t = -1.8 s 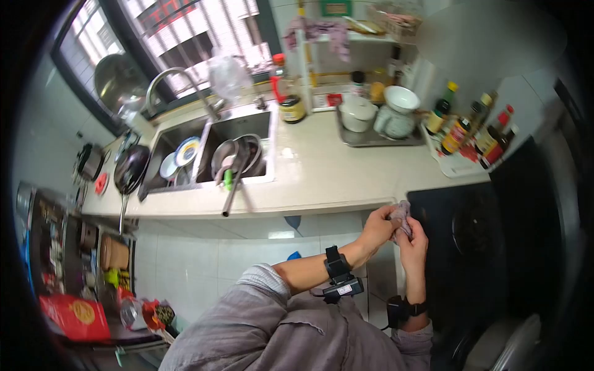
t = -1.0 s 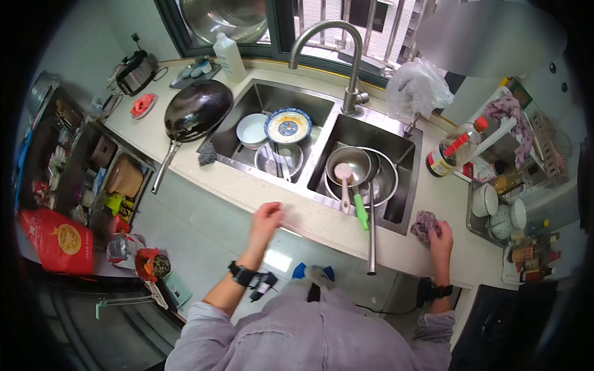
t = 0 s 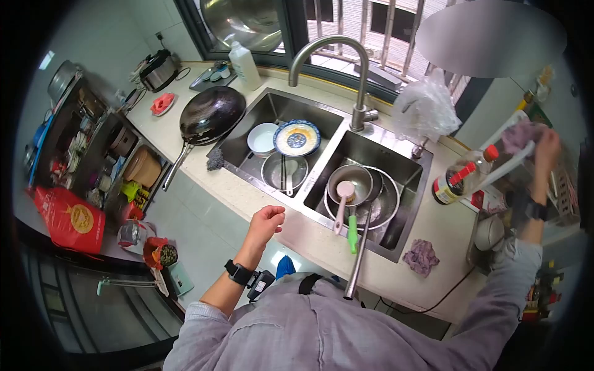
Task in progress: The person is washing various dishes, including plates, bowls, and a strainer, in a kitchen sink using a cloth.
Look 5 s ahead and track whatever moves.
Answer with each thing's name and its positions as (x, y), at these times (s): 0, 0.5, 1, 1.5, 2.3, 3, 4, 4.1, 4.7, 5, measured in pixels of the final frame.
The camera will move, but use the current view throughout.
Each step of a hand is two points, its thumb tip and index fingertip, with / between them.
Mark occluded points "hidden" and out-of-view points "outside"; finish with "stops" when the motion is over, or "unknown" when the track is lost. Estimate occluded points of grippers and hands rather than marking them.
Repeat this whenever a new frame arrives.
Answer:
lilac dishcloth: (522, 136) (351, 185) hidden hidden (280, 109) (297, 154) (296, 153) (297, 153) (282, 146) (310, 150)
steel wool scourer: (215, 160) (215, 160) (215, 160) (238, 166) (284, 82) stops
steel faucet lever: (371, 115) (371, 115) (371, 115) (375, 112) (382, 108) stops
left hand: (284, 214)/(285, 210) (313, 161)/(327, 170) (221, 155)/(215, 146) (236, 173)/(233, 163) (283, 91)/(281, 92) (285, 135)/(287, 138) (281, 155)/(285, 145) (281, 155)/(287, 143) (276, 138)/(281, 136) (274, 133)/(278, 131)
right hand: (547, 128)/(547, 130) (348, 136)/(345, 138) (363, 106)/(364, 110) (369, 104)/(373, 101) (376, 108)/(378, 108) (299, 143)/(303, 139) (292, 154)/(295, 141) (284, 157)/(281, 144) (277, 147)/(277, 137) (297, 154)/(298, 144)

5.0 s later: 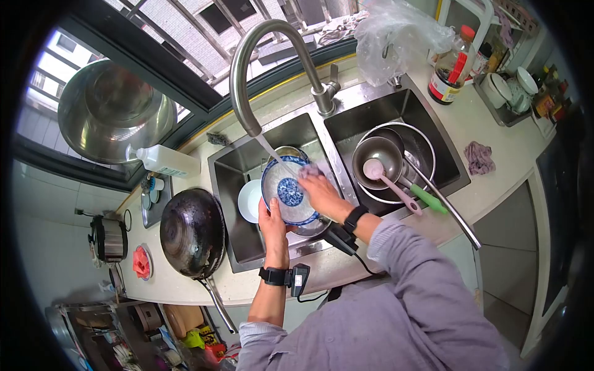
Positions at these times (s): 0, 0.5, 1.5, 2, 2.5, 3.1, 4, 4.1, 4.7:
lilac dishcloth: (310, 173) (279, 198) (308, 200) (313, 185) (301, 204) (300, 195) (313, 192) (317, 194) (313, 216)
blue and white patterned plate: (291, 191) (300, 196) (308, 185) (300, 189) (299, 195) (296, 203) (285, 209) (287, 207) (281, 206)
left hand: (274, 198)/(273, 191) (279, 209)/(282, 204) (311, 215)/(301, 204) (317, 216)/(317, 199) (287, 223)/(284, 210) (280, 212)/(276, 208) (264, 217)/(262, 204) (276, 222)/(265, 209) (278, 231)/(265, 208)
right hand: (310, 190)/(301, 181) (295, 198)/(285, 181) (330, 186)/(332, 173) (323, 179)/(318, 177) (323, 184)/(319, 177) (293, 202)/(292, 184) (313, 198)/(308, 189) (314, 201)/(311, 190) (309, 205)/(306, 201)

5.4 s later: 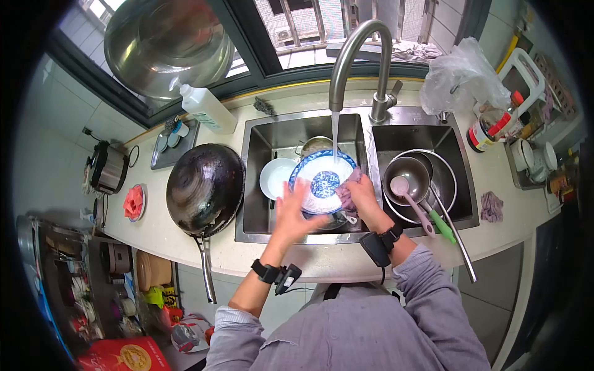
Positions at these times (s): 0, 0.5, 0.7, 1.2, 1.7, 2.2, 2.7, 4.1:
lilac dishcloth: (349, 190) (329, 173) (325, 165) (343, 191) (338, 176) (335, 187) hidden (320, 182)
blue and white patterned plate: (324, 183) (316, 187) (318, 187) (315, 173) (319, 175) (317, 173) (337, 168) (336, 195)
left hand: (317, 214)/(307, 182) (324, 199)/(321, 182) (326, 200)/(323, 184) (306, 172)/(300, 163) (316, 167)/(317, 159) (299, 164)/(306, 157) (346, 195)/(348, 183) (318, 191)/(317, 188)
right hand: (348, 180)/(345, 180) (336, 171)/(333, 169) (322, 179)/(321, 168) (338, 195)/(341, 186) (333, 191)/(333, 188) (332, 211)/(328, 196) (347, 175)/(346, 170) (324, 195)/(318, 182)

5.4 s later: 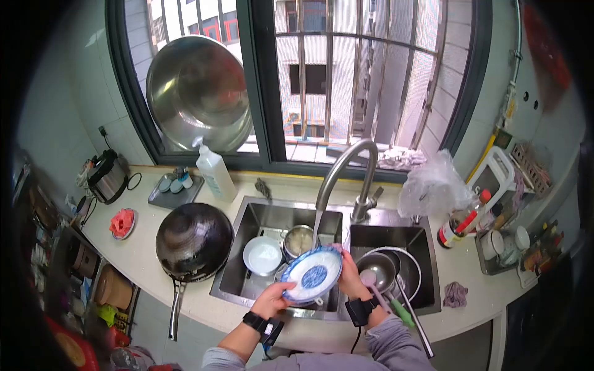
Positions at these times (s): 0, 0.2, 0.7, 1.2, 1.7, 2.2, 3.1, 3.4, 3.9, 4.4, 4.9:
lilac dishcloth: (337, 249) (333, 261) (323, 288) (304, 290) (321, 298) (316, 291) (315, 290) (312, 293) (309, 293) (311, 291) (316, 285)
blue and white patterned plate: (313, 275) (322, 262) (294, 254) (244, 238) (166, 229) (145, 250) (147, 245) stops
white bowl with floral print: (262, 254) (262, 254) (262, 254) (262, 254) (262, 254) (262, 254) (262, 254) (262, 254) (262, 254) (263, 252) (278, 259)
left hand: (296, 281)/(302, 276) (304, 272)/(305, 267) (271, 255)/(272, 243) (239, 250)/(239, 232) (147, 244)/(145, 239) (147, 262)/(148, 256) (208, 242)/(211, 237) (315, 242)/(318, 243) (274, 262)/(266, 255) (267, 272)/(264, 270) (272, 254)/(274, 256)
right hand: (338, 251)/(332, 247) (327, 272)/(321, 264) (327, 286)/(326, 281) (308, 296)/(311, 286) (318, 297)/(322, 288) (315, 296)/(320, 287) (315, 296)/(319, 285) (315, 297)/(317, 288) (311, 299)/(312, 289) (313, 297)/(315, 288) (312, 293)/(318, 282)

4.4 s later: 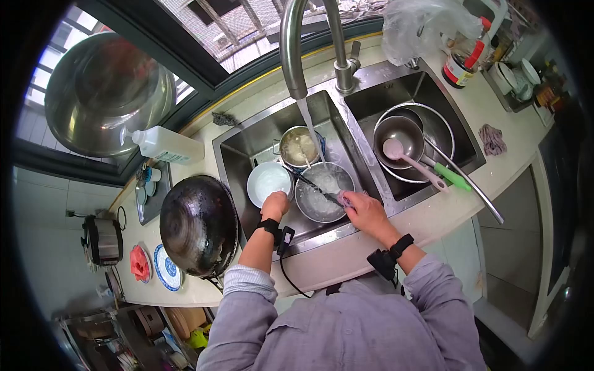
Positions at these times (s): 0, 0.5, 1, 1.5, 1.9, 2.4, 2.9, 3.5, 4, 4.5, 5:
lilac dishcloth: (344, 199) (346, 191) (323, 143) (330, 154) (344, 164) (337, 172) (330, 180) (326, 180) (328, 188) (325, 181) (326, 169)
white bowl with floral print: (269, 184) (287, 187) (318, 177) (309, 164) (320, 155) (325, 170) (320, 177) (322, 184) (317, 185) (316, 189) (317, 177)
left hand: (286, 201)/(282, 200) (278, 185)/(281, 185) (303, 185)/(307, 182) (299, 168)/(308, 159) (328, 167)/(327, 171) (307, 183)/(309, 176) (315, 186)/(288, 176) (304, 182)/(291, 174) (295, 183)/(285, 175) (296, 181)/(289, 168) (311, 202)/(287, 163)
right hand: (351, 206)/(346, 195) (347, 201)/(346, 185) (324, 145)/(321, 140) (317, 178)/(311, 160) (335, 157)/(335, 157) (349, 171)/(343, 166) (333, 177)/(324, 168) (333, 202)/(320, 200) (331, 202)/(329, 204) (329, 185)/(327, 177) (330, 176)/(330, 166)

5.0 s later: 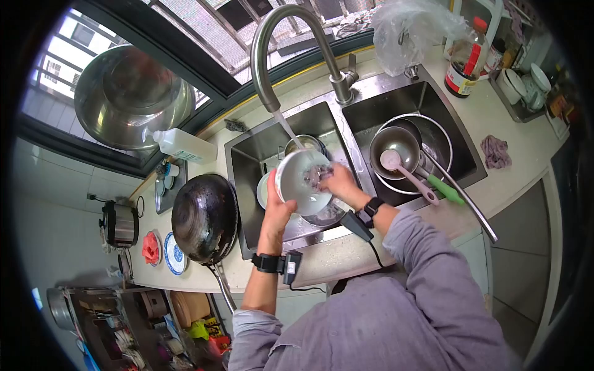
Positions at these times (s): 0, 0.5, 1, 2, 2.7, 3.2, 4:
lilac dishcloth: (318, 175) (324, 182) (315, 191) (318, 166) (319, 171) (323, 157) hidden
white bowl with floral print: (303, 182) (311, 191) (304, 183) (306, 199) (289, 167) (304, 164) (307, 175)
left hand: (296, 203)/(279, 168) (293, 192)/(290, 165) (295, 207)/(279, 181) (303, 196)/(307, 197) (274, 169)/(289, 163) (297, 168)/(304, 166) (299, 194)/(294, 183)
right hand: (322, 183)/(323, 173) (324, 174)/(324, 171) (328, 186)/(328, 183) (305, 186)/(298, 175) (316, 191)/(304, 169) (319, 159)/(322, 147) (332, 176)/(323, 166)

